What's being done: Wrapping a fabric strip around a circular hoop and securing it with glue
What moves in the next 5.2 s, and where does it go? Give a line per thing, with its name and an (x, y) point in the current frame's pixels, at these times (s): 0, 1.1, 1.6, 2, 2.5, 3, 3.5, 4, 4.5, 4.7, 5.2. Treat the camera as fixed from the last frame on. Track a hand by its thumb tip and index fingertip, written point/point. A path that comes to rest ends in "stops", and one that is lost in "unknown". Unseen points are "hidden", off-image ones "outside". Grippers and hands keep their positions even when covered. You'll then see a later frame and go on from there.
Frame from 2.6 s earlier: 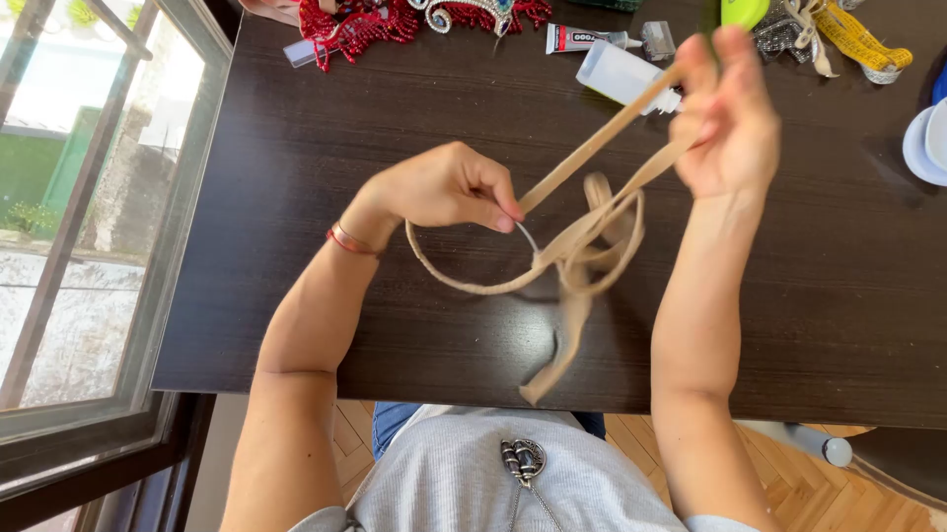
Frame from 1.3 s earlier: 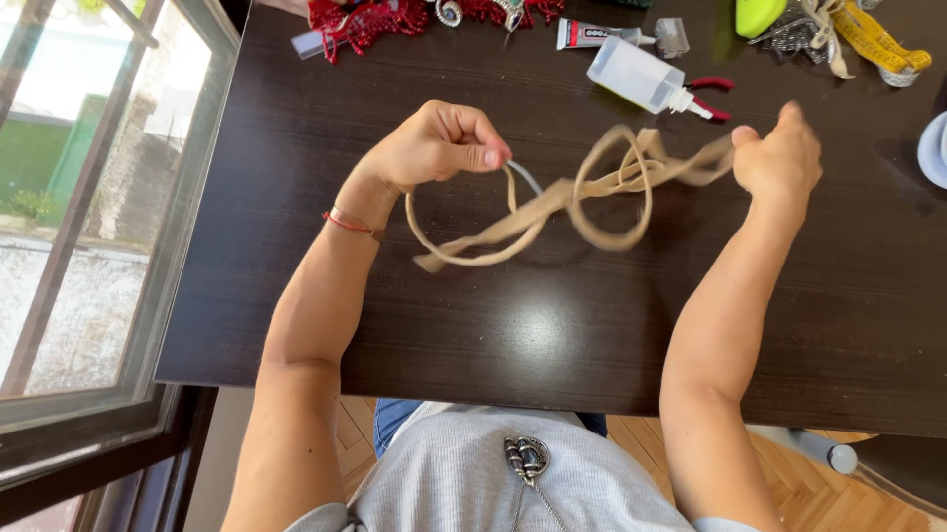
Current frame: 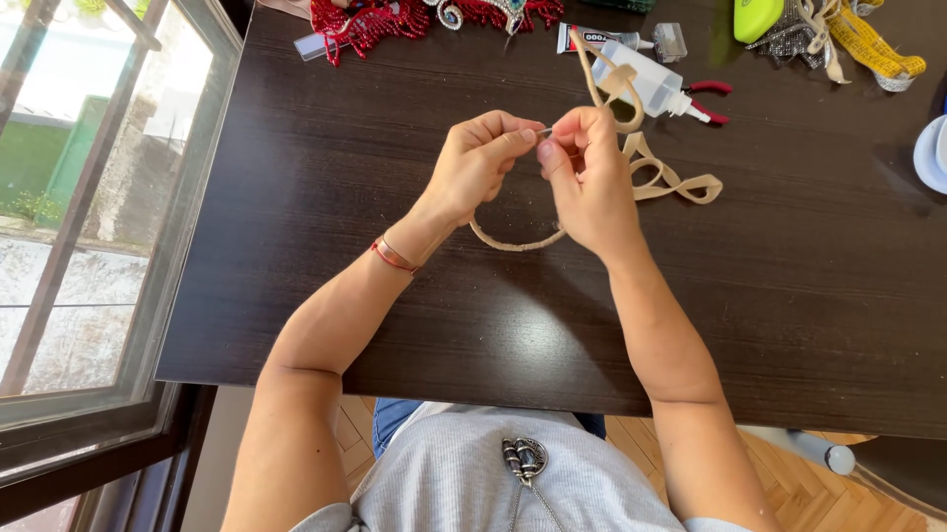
fabric-wrapped double wire hoop: (550, 160) (546, 151) (549, 164) (543, 165) (549, 183) (561, 187) (535, 153) (543, 125) (585, 123) (606, 156) (630, 151)
long beige fabric strip: (654, 174) (651, 190) (648, 188) (655, 195) (650, 178) (654, 176) (629, 159) (624, 162) (566, 124) (558, 124) (570, 105)
left hand: (532, 132)/(538, 133) (521, 128)/(534, 131) (521, 132)/(533, 138) (520, 175)/(536, 145) (512, 178)/(529, 151) (540, 187)/(536, 187) (507, 132)/(509, 140) (520, 153)/(528, 143) (523, 166)/(501, 169) (499, 168)/(461, 173) (509, 128)/(529, 153)
right hand: (547, 141)/(562, 133) (550, 162)/(544, 147) (545, 139)/(525, 129) (543, 143)/(547, 144) (534, 158)/(544, 178) (538, 164)/(546, 166) (530, 161)/(527, 146) (536, 151)/(528, 133) (565, 162)/(557, 161) (534, 201)/(531, 199) (560, 137)/(548, 157)

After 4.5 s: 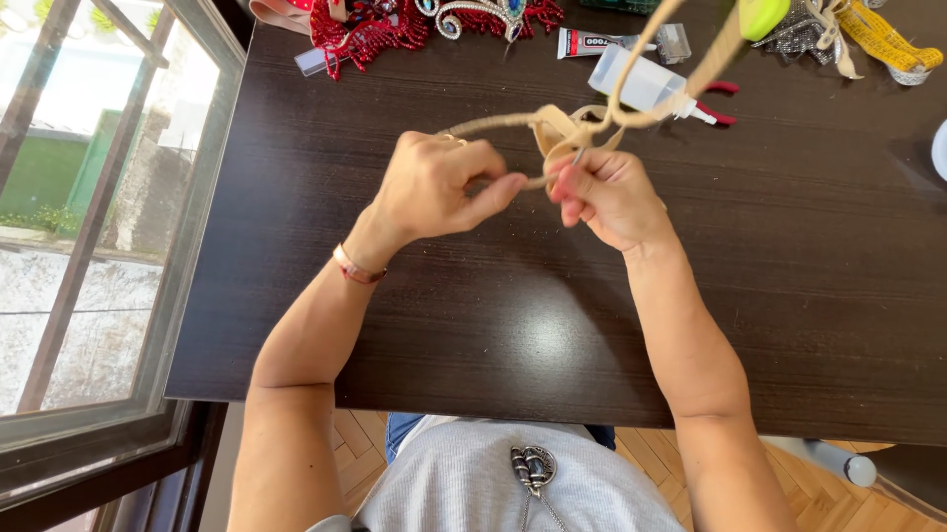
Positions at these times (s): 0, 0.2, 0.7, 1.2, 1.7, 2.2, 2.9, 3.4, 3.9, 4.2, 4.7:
fabric-wrapped double wire hoop: (580, 130) (601, 164) (628, 156) (599, 187) (549, 148) (542, 176) (495, 98) (546, 161) (528, 176) (505, 152) (503, 176)
long beige fabric strip: (562, 130) (553, 131) (564, 113) (584, 129) (561, 126) (580, 152) (684, 213) (704, 171) (619, 158) (619, 169) (607, 182)
left hand: (516, 177)/(495, 180) (490, 181)/(453, 186) (498, 140)/(521, 164) (567, 191)/(556, 124) (521, 133)/(527, 122) (540, 176)/(536, 175) (450, 80)/(452, 77) (536, 169)/(537, 164) (531, 165)/(537, 165) (505, 138)/(510, 132) (507, 150)/(510, 152)
right hand: (562, 168)/(554, 168) (532, 209)/(528, 208) (556, 145)/(545, 165) (560, 144)/(550, 149) (566, 169)/(569, 150) (612, 185)/(618, 110) (764, 142)/(815, 109) (563, 142)/(565, 142) (739, 86)/(706, 63) (677, 215)/(659, 176) (680, 149)/(702, 77)

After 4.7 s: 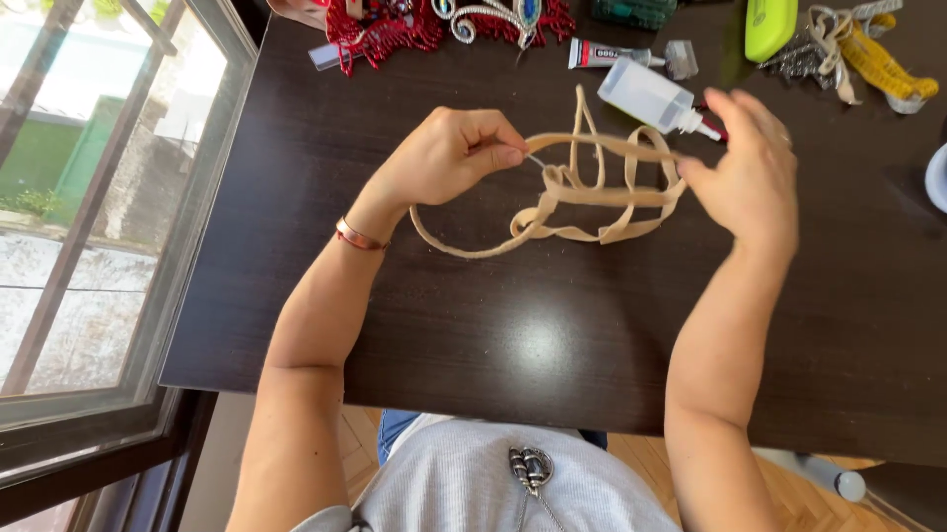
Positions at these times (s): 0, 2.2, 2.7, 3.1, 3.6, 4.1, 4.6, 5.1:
fabric-wrapped double wire hoop: (515, 180) (495, 170) (501, 135) (542, 138) (561, 137) (559, 166) (561, 174) (561, 178)
long beige fabric strip: (614, 192) (717, 177) (694, 239) (728, 262) (723, 254) (720, 256) (718, 255) (729, 260)
left hand: (520, 155)/(523, 157) (499, 132)/(504, 139) (478, 98)/(488, 100) (507, 116)/(526, 112) (532, 150)/(552, 137) (531, 152)/(551, 147) (545, 178)/(545, 129) (549, 179)/(559, 166)
right hand: (687, 163)/(712, 94) (910, 156)/(916, 132) (716, 157)/(726, 152) (560, 167)/(568, 159) (557, 153)/(581, 140) (558, 140)/(556, 141) (562, 144)/(561, 152) (566, 135)/(595, 109)

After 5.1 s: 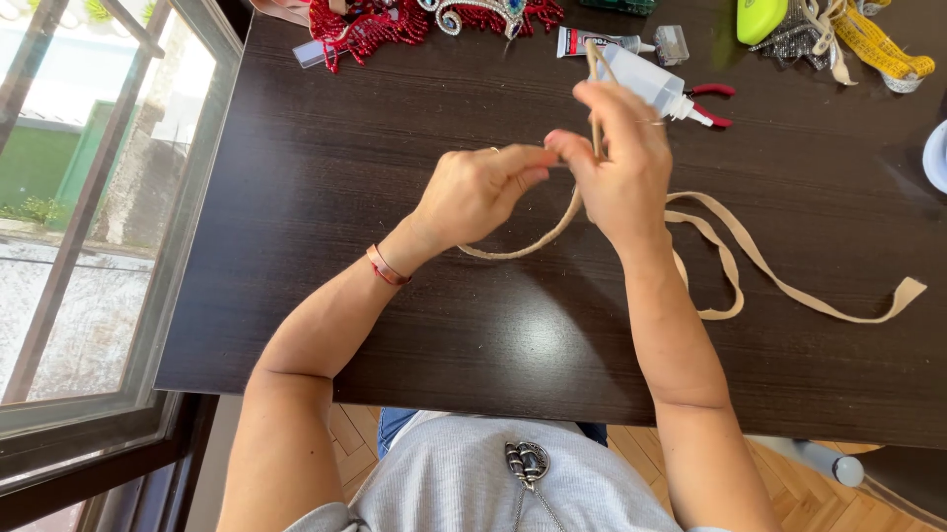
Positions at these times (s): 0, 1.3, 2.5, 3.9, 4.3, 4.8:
fabric-wrapped double wire hoop: (550, 170) (548, 161) (544, 173) (506, 218) (518, 234) (520, 152)
long beige fabric strip: (722, 248) (710, 245) (726, 248) (607, 234) (596, 254) (578, 157)
left hand: (539, 171)/(548, 158) (526, 138)/(538, 130) (533, 182)/(535, 182) (508, 184)/(517, 179) (519, 194)/(532, 190) (483, 118)/(491, 112)
right hand: (554, 126)/(582, 99) (538, 135)/(537, 124) (556, 159)/(558, 136) (569, 169)/(579, 175) (581, 146)/(600, 123) (554, 161)/(585, 158)

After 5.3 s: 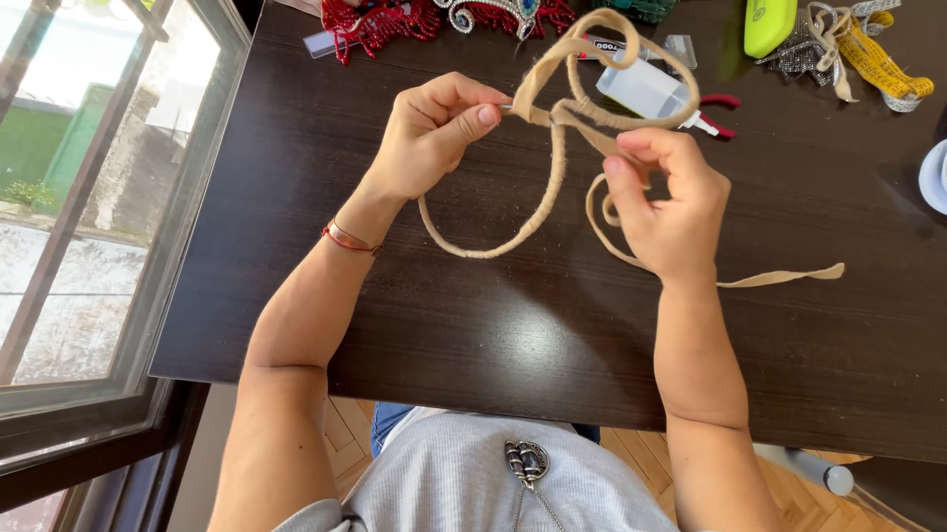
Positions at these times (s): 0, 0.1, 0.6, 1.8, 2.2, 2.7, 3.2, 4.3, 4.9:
fabric-wrapped double wire hoop: (545, 140) (544, 141) (539, 210) (512, 119) (533, 131) (526, 136) (497, 119) (484, 127) (513, 153)
long beige fabric strip: (614, 163) (621, 163) (647, 192) (650, 191) (664, 191) (638, 187) hidden (712, 166) (682, 143)
left hand: (496, 112)/(505, 106) (506, 121)/(514, 113) (539, 181)/(546, 180) (495, 117)/(497, 118) (517, 139)/(521, 132) (517, 138)/(518, 132) (487, 109)/(489, 107) (470, 100)/(480, 108) (501, 112)/(507, 113)
right hand: (615, 155)/(623, 147) (626, 152)/(634, 148) (674, 118)/(672, 132) (846, 263)/(868, 261) (525, 171)/(565, 153) (526, 172)/(533, 173) unknown

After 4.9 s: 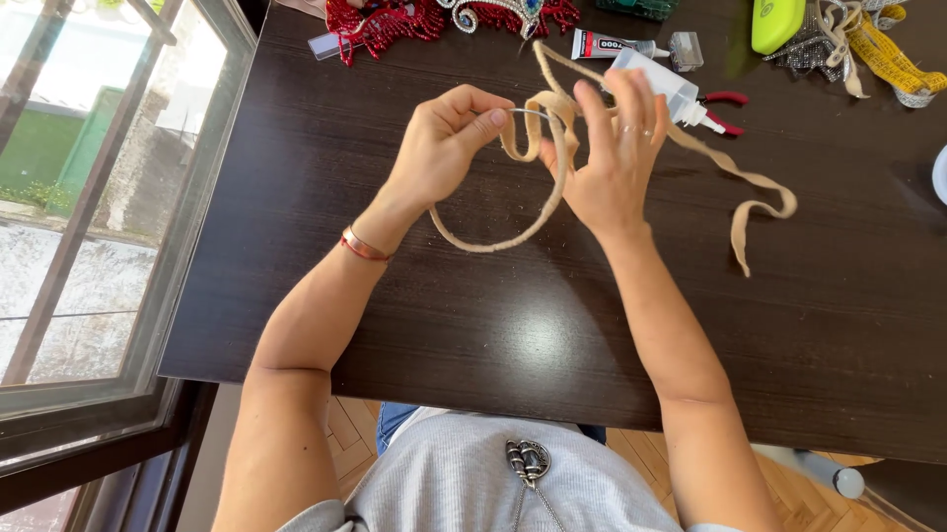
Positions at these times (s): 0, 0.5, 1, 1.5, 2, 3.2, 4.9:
fabric-wrapped double wire hoop: (518, 155) (534, 207) (523, 127) (563, 137) (565, 145) (557, 170) (457, 104)
long beige fabric strip: (688, 145) (651, 187) (601, 200) (676, 171) (676, 169) (665, 174) hidden
left hand: (506, 115)/(511, 115) (506, 153)/(516, 156) (482, 94)/(496, 87) (531, 150)/(547, 136) (533, 166)/(546, 151) (531, 164)/(518, 134) (456, 97)/(434, 127)
right hand: (544, 140)/(580, 90) (626, 126)/(628, 118) (680, 107)/(689, 105) (544, 145)/(570, 135) (566, 151)/(583, 146) (558, 146)/(554, 150) unknown

